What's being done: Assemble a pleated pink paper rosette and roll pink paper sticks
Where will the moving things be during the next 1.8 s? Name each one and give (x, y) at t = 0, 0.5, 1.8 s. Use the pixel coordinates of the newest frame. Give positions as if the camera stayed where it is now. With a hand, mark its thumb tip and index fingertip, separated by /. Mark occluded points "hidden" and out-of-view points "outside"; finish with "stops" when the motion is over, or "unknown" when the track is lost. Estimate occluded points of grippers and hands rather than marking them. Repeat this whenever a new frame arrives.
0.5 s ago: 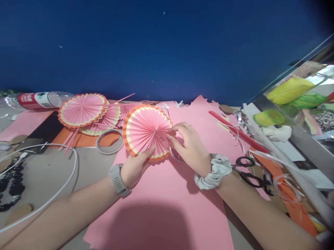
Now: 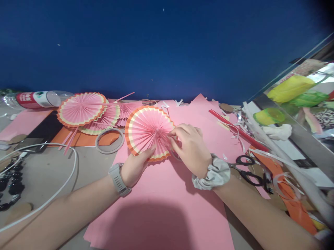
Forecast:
left hand: (158, 147)/(164, 149) (152, 146)/(156, 142) (161, 147)/(163, 135)
right hand: (173, 136)/(170, 138) (165, 143)/(166, 145) (172, 138)/(170, 141)

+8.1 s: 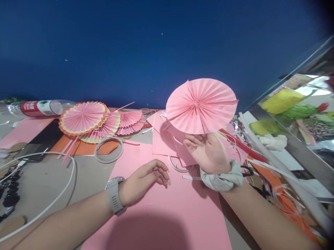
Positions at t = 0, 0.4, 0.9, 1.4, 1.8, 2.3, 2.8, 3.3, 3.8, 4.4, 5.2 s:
pleated pink paper rosette with orange and yellow rim: (199, 105) (183, 122) (181, 130) (180, 129) (181, 126) (171, 124) (169, 124) (163, 127) (170, 123) (166, 131) (163, 133)
left hand: (162, 173)/(167, 172) (162, 173)/(167, 173) (163, 171)/(167, 172) (164, 169)/(167, 173) (163, 170)/(166, 172) (163, 170)/(167, 171) (160, 164)/(164, 169) (162, 168)/(167, 172) (163, 169)/(167, 172) (164, 169)/(167, 173) (162, 164)/(161, 145)
right hand: (202, 124)/(207, 138) (191, 138)/(190, 143) (184, 143)/(185, 147) (184, 140)/(184, 146) (184, 137)/(185, 144) (179, 141)/(182, 147) (181, 145)/(184, 151) (186, 144)/(192, 153) (189, 139)/(194, 149) (169, 151)/(169, 133) (170, 146)/(168, 132)

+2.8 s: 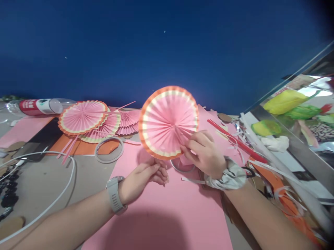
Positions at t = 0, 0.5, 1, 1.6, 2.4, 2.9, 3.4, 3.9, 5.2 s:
pleated pink paper rosette with orange and yellow rim: (170, 124) (165, 127) (171, 123) (167, 131) (164, 133) stops
long pink paper strip: hidden hidden hidden hidden hidden hidden hidden (150, 182) (155, 188)
left hand: (161, 165)/(166, 169) (163, 169)/(168, 172) (164, 170)/(168, 173) (165, 170)/(168, 174) (163, 164)/(163, 146) (164, 149)/(156, 131) (160, 198)/(159, 164) (141, 215)/(141, 181) (153, 206)/(152, 209)
right hand: (183, 146)/(185, 152) (188, 145)/(194, 154) (191, 140)/(196, 150) (171, 152)/(170, 134) (171, 146)/(169, 132) (166, 150)/(166, 134) (175, 139)/(174, 124) (172, 178)/(165, 182) (157, 178)/(159, 184)

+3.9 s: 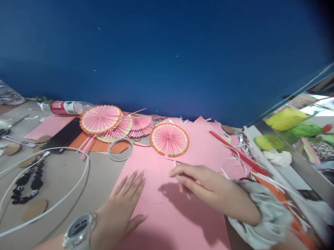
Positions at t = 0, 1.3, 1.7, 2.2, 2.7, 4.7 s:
long pink paper strip: (156, 182) (160, 188) (155, 186) (158, 198) (157, 192) (159, 201)
left hand: (146, 212)/(148, 181) (158, 204)/(156, 207) (152, 202)/(155, 169) (152, 187)/(154, 193) (149, 176)/(146, 188) (161, 201)/(156, 210)
right hand: (179, 177)/(172, 180) (163, 179)/(164, 184) (158, 188)/(157, 172) (160, 189)/(162, 193) (162, 187)/(169, 197) (161, 193)/(157, 193)

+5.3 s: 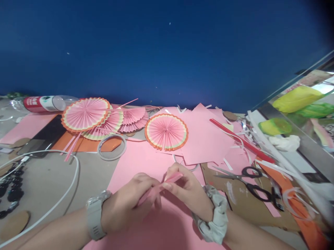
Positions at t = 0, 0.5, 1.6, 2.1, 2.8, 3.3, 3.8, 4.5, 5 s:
long pink paper strip: (158, 190) (174, 175) (177, 178) (167, 181) (166, 198) (168, 198) stops
left hand: (155, 195)/(162, 202) (161, 178)/(164, 175) (166, 181)/(173, 174) (175, 184)/(175, 184) (175, 180)/(164, 188) (173, 172)/(160, 180) (173, 173)/(165, 184) (173, 171)/(164, 187) (172, 171)/(164, 187)
right hand: (163, 183)/(168, 184) (181, 167)/(175, 168) (188, 170)/(173, 173) (181, 166)/(178, 173) (176, 163)/(181, 176) (175, 166)/(183, 180) (173, 169)/(180, 181) stops

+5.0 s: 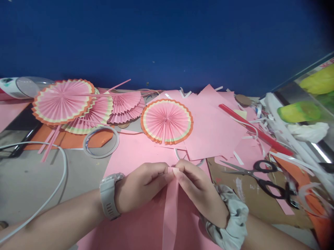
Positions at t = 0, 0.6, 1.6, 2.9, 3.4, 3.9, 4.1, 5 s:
long pink paper strip: (171, 208) (175, 207) (174, 209) (175, 209) (174, 204) (173, 201) (173, 200) (167, 179)
left hand: (174, 171)/(164, 190) (177, 175)/(168, 188) (174, 171)/(165, 190) (176, 174)/(168, 191) (171, 167)/(166, 183) (164, 159)/(161, 175) (165, 162)/(162, 178) (154, 148)/(153, 167)
right hand: (175, 169)/(184, 183) (176, 167)/(184, 183) (175, 169)/(183, 183) (176, 167)/(189, 183) (174, 168)/(186, 182) (170, 175)/(185, 185) (172, 171)/(186, 184) (166, 175)/(182, 184)

